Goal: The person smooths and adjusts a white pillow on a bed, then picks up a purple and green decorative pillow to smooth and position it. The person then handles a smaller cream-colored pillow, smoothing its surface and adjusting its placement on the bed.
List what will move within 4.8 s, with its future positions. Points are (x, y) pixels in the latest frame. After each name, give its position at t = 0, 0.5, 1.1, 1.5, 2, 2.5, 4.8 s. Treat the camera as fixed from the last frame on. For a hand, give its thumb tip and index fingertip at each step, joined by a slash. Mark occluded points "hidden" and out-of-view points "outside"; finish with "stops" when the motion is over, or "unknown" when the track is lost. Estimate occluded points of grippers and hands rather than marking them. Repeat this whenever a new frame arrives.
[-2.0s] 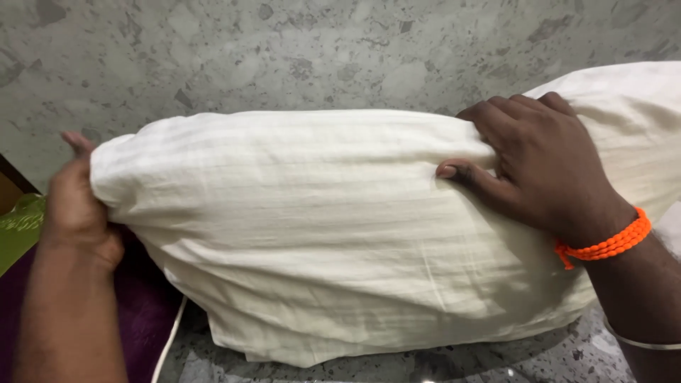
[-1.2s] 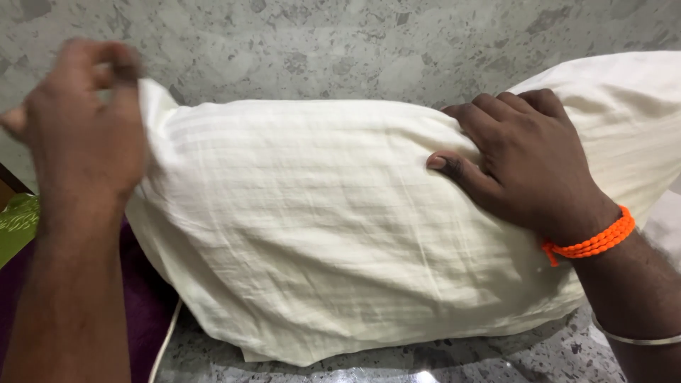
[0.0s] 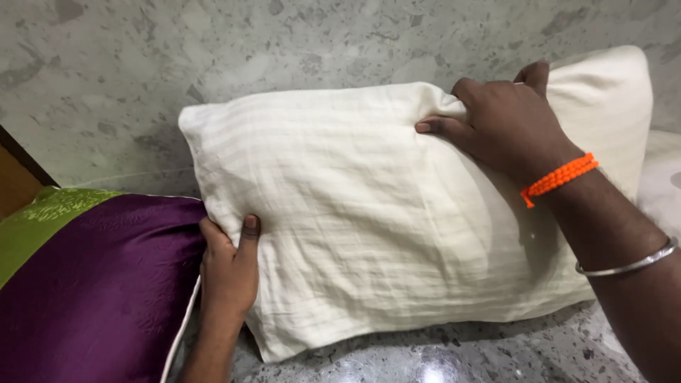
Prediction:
white striped pillow: (410, 207) (414, 256) (403, 259) (407, 259) (404, 260) (406, 259) (401, 255)
left hand: (255, 214)/(223, 220) (226, 242)/(216, 250) (200, 258)/(223, 254) (210, 288)/(203, 285) (199, 297)/(217, 282) (222, 302)/(206, 299) unknown
right hand: (422, 129)/(460, 104) (421, 171)/(428, 162) (399, 246)/(401, 189) (401, 244)/(403, 188) (399, 242)/(400, 187) (399, 243)/(400, 188) (408, 227)/(401, 194)

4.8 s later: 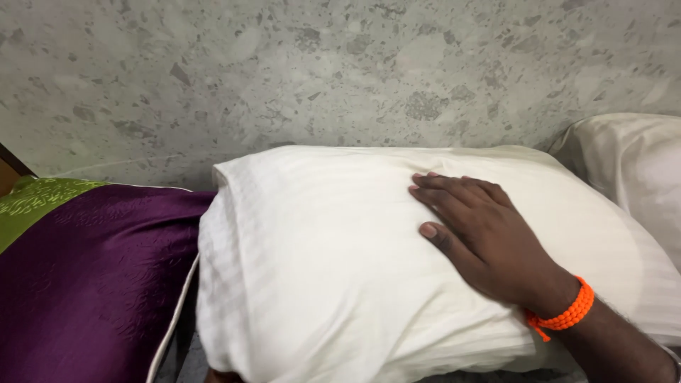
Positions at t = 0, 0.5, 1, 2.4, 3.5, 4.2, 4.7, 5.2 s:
white striped pillow: (415, 255) (430, 253) (436, 258) (441, 257) (425, 250) (409, 242) (398, 271) (378, 277)
right hand: (425, 228)/(416, 191) (419, 241)/(406, 194) (423, 252)/(415, 204) (534, 185)/(534, 150) (587, 174)/(568, 198) unknown

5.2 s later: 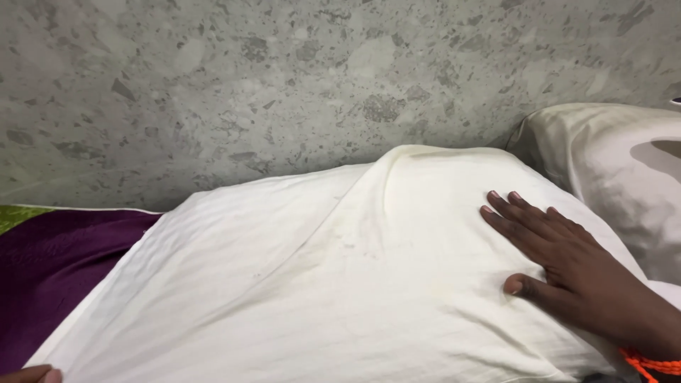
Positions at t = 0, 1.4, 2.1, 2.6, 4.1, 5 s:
white striped pillow: (351, 277) (367, 267) (376, 278) stops
left hand: (67, 351)/(54, 344) (169, 177)/(154, 182) (332, 212)/(313, 183) (237, 236)/(214, 207) (274, 283)/(227, 243) (267, 284)/(223, 245)
right hand: (500, 285)/(481, 208) (424, 281)/(422, 203) (375, 222)/(368, 178) (461, 193)/(457, 166) (490, 227)/(507, 190) (489, 225)/(506, 188)

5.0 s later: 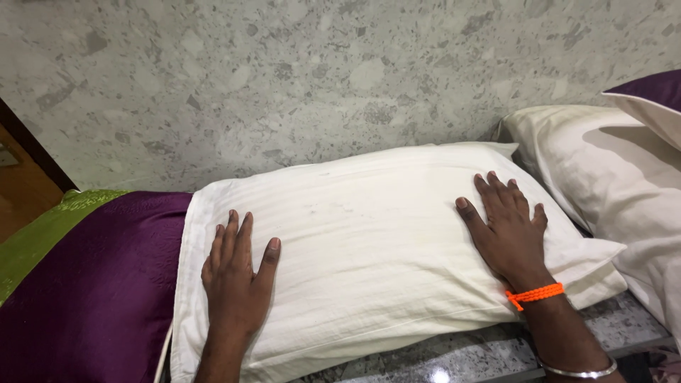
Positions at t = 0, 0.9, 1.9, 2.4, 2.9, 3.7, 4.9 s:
white striped pillow: (370, 253) (370, 253) (370, 253) (370, 253) (370, 253) (374, 245) (335, 275)
left hand: (278, 245)/(247, 217) (279, 241)/(246, 212) (312, 196)/(298, 173) (311, 196)/(298, 174) (312, 199)/(297, 176) (284, 180)/(262, 181) (162, 284)/(143, 317)
right hand: (461, 207)/(480, 179) (467, 209)/(485, 179) (328, 191)/(332, 166) (330, 190)/(331, 167) (331, 194)/(332, 170) (362, 186)/(380, 159) (279, 236)/(259, 214)

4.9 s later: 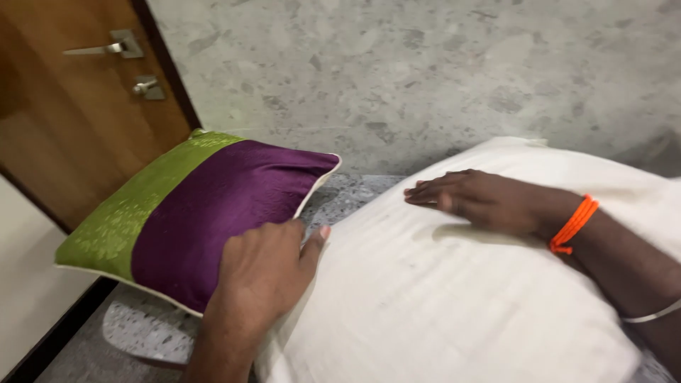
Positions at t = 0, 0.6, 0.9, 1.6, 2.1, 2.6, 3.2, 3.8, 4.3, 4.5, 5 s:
white striped pillow: (484, 271) (384, 263) (384, 263) (384, 263) (384, 263) (384, 263) (465, 355) (309, 325) (238, 306) (235, 290) (218, 323)
purple and green cushion: (191, 211) (191, 211) (187, 220) (162, 154) (462, 120) (567, 229) (552, 213) (343, 181) (213, 157) (207, 145) (222, 161)
left hand: (321, 229)/(294, 252) (114, 248)/(37, 283) (128, 248)/(84, 282) (16, 161)/(4, 167) (380, 132)/(286, 138) (430, 311)/(409, 249) (372, 247)/(344, 239) (214, 236)/(214, 222) (106, 256)/(109, 241) (82, 267)/(83, 258) outside
right hand: (434, 218)/(405, 192) (237, 147)/(256, 124) (226, 158)/(252, 138) (209, 60)/(244, 62) outside outside outside (482, 122)/(454, 110) (304, 63)/(313, 62) (283, 53)/(298, 61) (307, 44)/(309, 48)

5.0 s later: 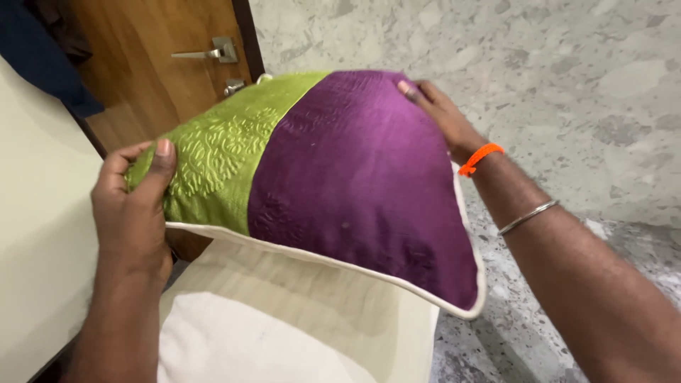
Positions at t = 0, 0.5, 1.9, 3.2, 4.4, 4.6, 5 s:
purple and green cushion: (309, 176) (354, 174) (585, 171) (608, 336) (647, 347) stops
left hand: (165, 144)/(163, 148) (212, 144)/(201, 144) (495, 64)/(444, 95) (503, 233)/(440, 226) (629, 263)/(597, 226) (622, 267)/(591, 231) (613, 267)/(581, 233)
right hand: (407, 83)/(400, 87) (478, 87)/(468, 90) outside outside (676, 284)/(680, 249) (664, 297)/(660, 257) (659, 294)/(651, 253)

